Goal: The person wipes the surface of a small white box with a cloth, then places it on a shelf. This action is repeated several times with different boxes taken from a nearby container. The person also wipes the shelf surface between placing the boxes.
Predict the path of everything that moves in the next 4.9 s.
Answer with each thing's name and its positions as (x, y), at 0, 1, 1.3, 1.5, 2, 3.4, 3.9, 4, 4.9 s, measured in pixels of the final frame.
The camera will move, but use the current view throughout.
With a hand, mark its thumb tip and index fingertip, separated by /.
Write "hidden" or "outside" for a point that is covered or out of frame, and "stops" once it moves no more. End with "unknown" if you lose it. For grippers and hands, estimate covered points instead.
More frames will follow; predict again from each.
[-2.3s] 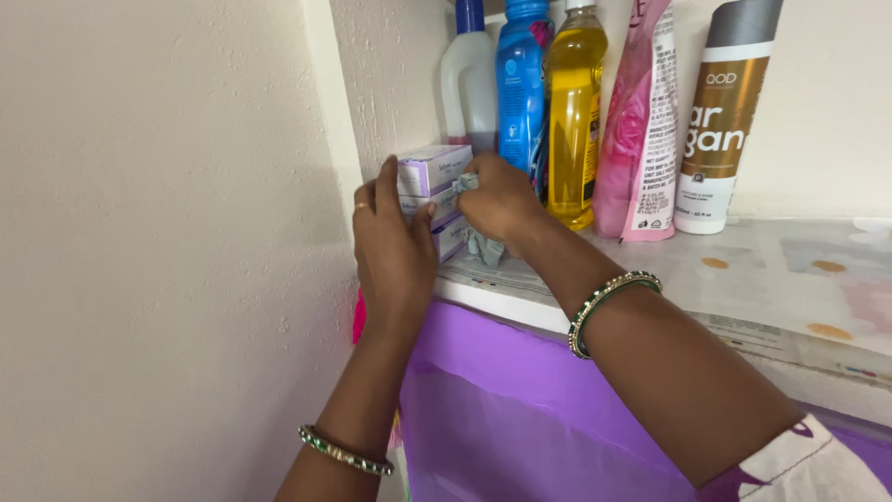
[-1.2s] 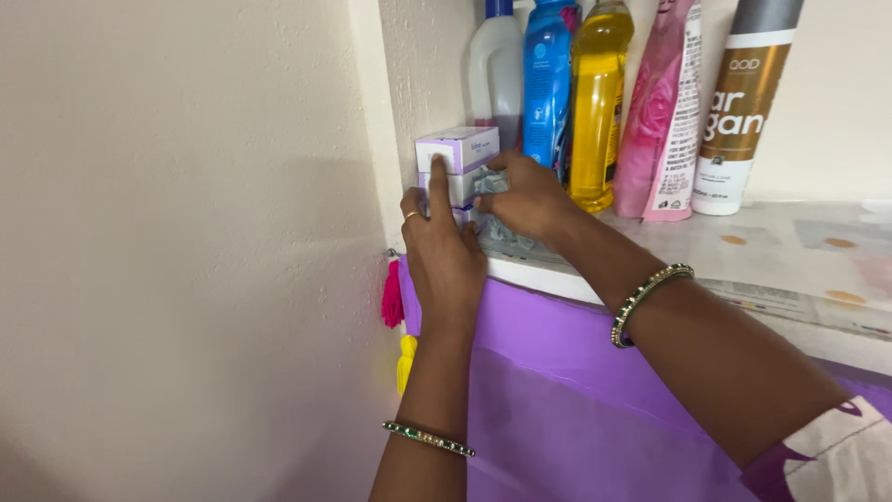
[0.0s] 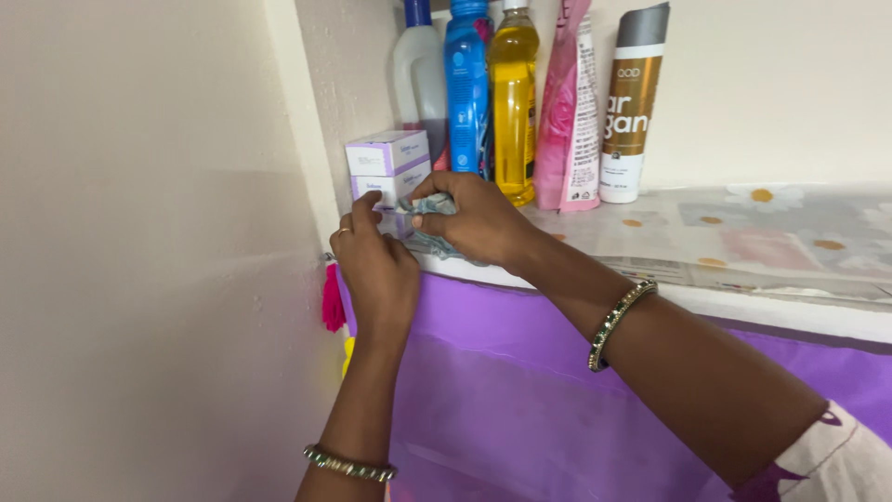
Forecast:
grey-blue patterned cloth: (432, 226) (601, 171) (609, 206) (543, 227) (446, 199) outside outside (791, 154) outside
left hand: (387, 243)/(376, 192) (593, 198)/(559, 148) (558, 261)/(534, 251) (565, 291)/(540, 255) (557, 296)/(542, 255) (535, 284)/(536, 254) (626, 269)/(604, 237) (695, 289)/(672, 240) (696, 304)/(663, 257)
right hand: (415, 226)/(415, 204) (607, 190)/(612, 153) (603, 218)/(611, 200) (554, 236)/(553, 226) (440, 221)/(433, 209) outside outside (809, 191)/(777, 164) outside

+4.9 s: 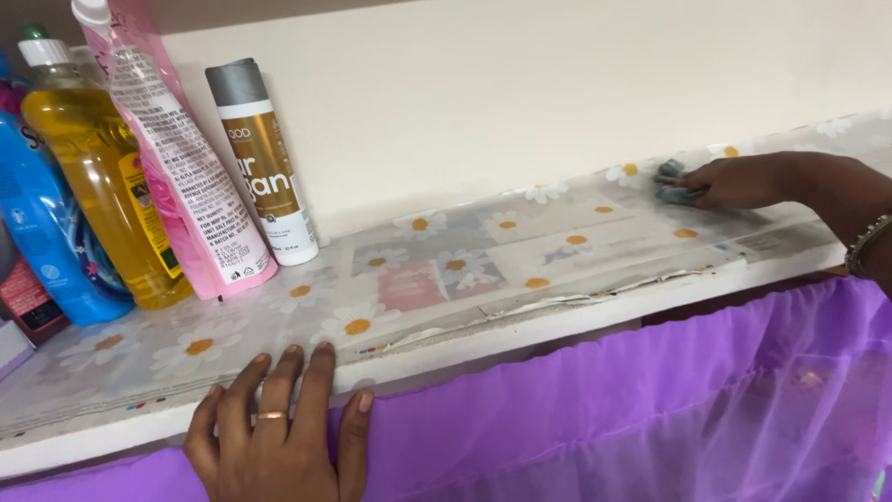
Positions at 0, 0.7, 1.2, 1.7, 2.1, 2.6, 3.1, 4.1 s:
grey-blue patterned cloth: (677, 184) (448, 307) (727, 232) outside outside outside outside outside
left hand: (361, 392)/(318, 350) (384, 398)/(343, 366) (381, 402)/(340, 372) (379, 401)/(337, 369) (813, 386)/(768, 331) outside outside outside
right hand: (695, 203)/(675, 186) (508, 326)/(445, 306) (783, 241)/(719, 230) outside outside outside outside outside

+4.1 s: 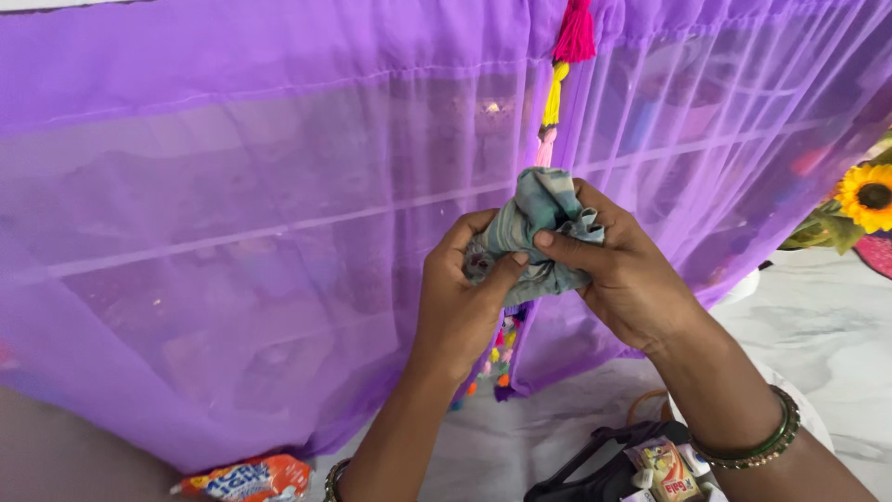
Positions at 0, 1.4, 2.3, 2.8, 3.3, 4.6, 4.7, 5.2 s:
grey-blue patterned cloth: (537, 238) (740, 452) outside outside outside outside outside outside
white and lilac Softsens baby soap box: hidden hidden (807, 492) (807, 492) (807, 492) (732, 472) (732, 472) (736, 480)
left hand: (526, 250)/(520, 217) (716, 446)/(687, 394) outside outside outside outside/(742, 499) stops
right hand: (539, 232)/(528, 190) (754, 441)/(736, 410) outside outside outside/(868, 492) outside/(755, 476) outside/(753, 477) outside/(758, 482)

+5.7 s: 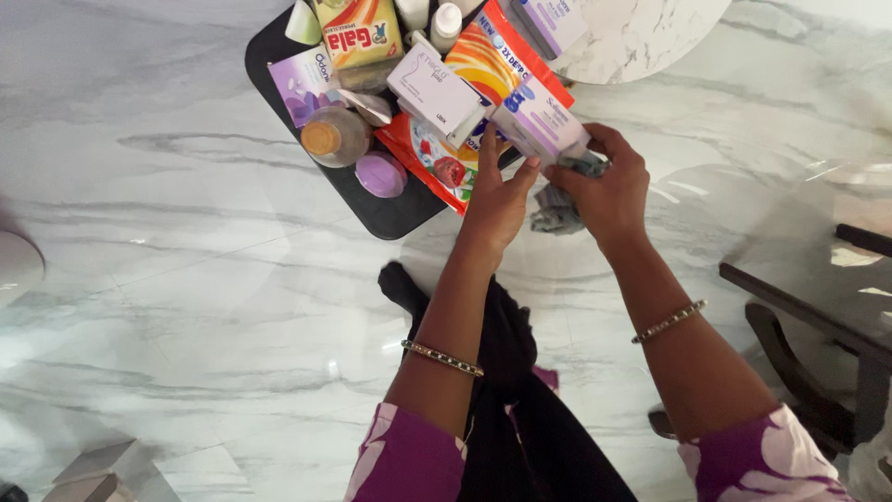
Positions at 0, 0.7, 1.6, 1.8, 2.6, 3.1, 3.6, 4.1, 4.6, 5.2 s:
grey-blue patterned cloth: (564, 197) (586, 239) hidden hidden hidden hidden hidden hidden hidden hidden
white and lilac Softsens baby soap box: (538, 120) (537, 149) hidden hidden hidden hidden hidden hidden hidden hidden
left hand: (540, 159)/(489, 123) (525, 179)/(470, 139) unknown
right hand: (549, 172)/(583, 131) (562, 217)/(596, 148) unknown

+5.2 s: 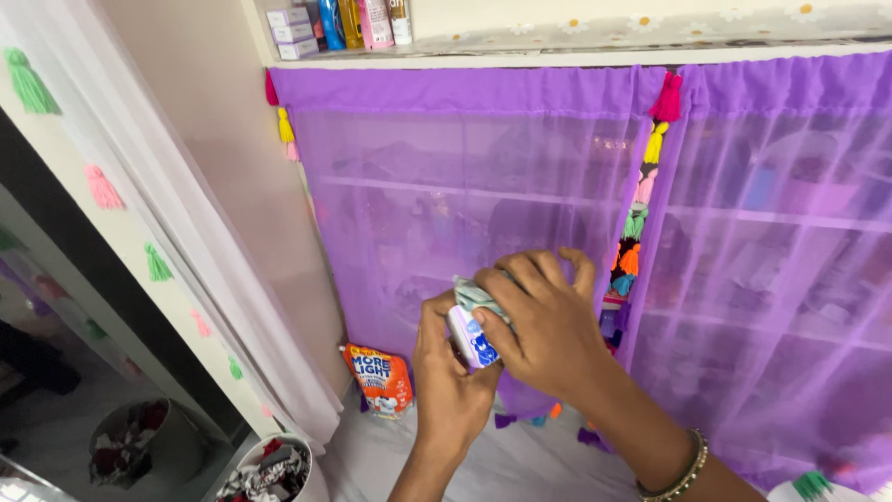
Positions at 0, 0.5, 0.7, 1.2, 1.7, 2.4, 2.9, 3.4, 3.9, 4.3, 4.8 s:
grey-blue patterned cloth: (479, 297) (529, 225) (535, 199) (495, 223) (539, 200) (490, 221) (567, 194) (530, 205) (537, 217) (509, 209) (477, 212)
white and lilac Softsens baby soap box: (491, 326) (508, 268) (509, 252) (520, 230) (509, 227) (507, 225) (496, 235) (494, 244) (483, 241) (482, 253) (470, 272)
left hand: (501, 340)/(473, 300) (528, 286)/(489, 243) (528, 268)/(495, 226) (510, 266)/(488, 228) (503, 219)/(501, 206) (453, 211)/(471, 217) (477, 233)/(478, 226) (489, 244)/(475, 214) (476, 235)/(485, 228) (499, 263)/(477, 239) (490, 286)/(469, 256)
right hand: (480, 313)/(482, 277) (528, 229)/(529, 206) (530, 228)/(539, 189) (501, 268)/(498, 224) (533, 230)/(547, 199) (503, 260)/(487, 233) (574, 209)/(564, 186) (529, 228)/(533, 209) (514, 243)/(539, 210) (514, 235)/(530, 206) (475, 255)/(477, 224)

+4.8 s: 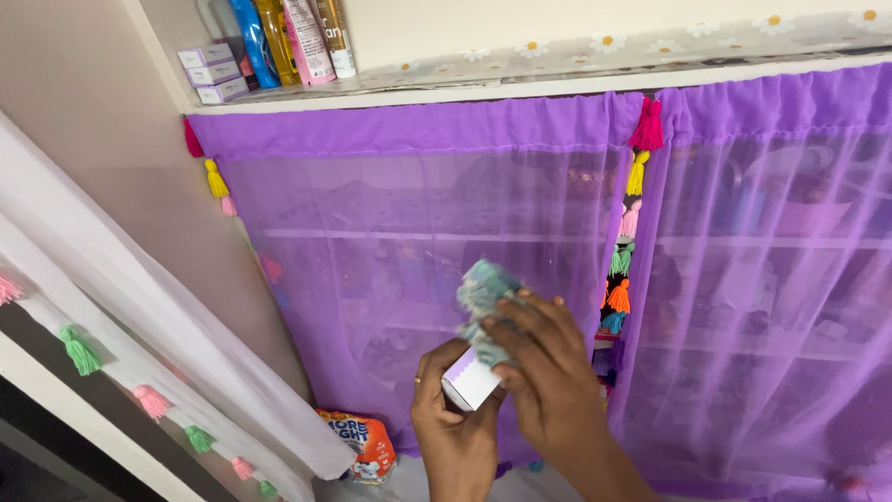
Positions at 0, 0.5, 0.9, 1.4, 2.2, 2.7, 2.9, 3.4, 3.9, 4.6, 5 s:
grey-blue patterned cloth: (489, 307) (481, 341) (522, 333) (552, 336) (504, 372) (560, 340) (583, 333) (503, 380) (564, 324) (580, 350) (576, 339)
white and lilac Softsens baby soap box: (482, 370) (508, 367) (507, 387) (536, 395) (554, 360) (549, 404) (551, 390) (552, 355) (529, 387) (514, 381) (526, 360)
left hand: (509, 385)/(479, 349) (511, 390)/(492, 360) (522, 395)/(511, 361) (525, 418)/(530, 370) (516, 391)/(482, 324) (561, 430)/(511, 327) (575, 450)/(501, 320) (515, 409)/(517, 359) (551, 409)/(532, 357) (500, 392)/(510, 356) (546, 388)/(498, 354)
right hand: (493, 364)/(491, 322) (490, 387)/(486, 345) (516, 353)/(524, 333) (568, 331)/(557, 321) (496, 429)/(497, 378) (559, 346)/(554, 333) (586, 345)/(587, 324) (504, 431)/(506, 390) (574, 338)/(569, 309) (589, 368)/(590, 333) (588, 362)/(586, 329)

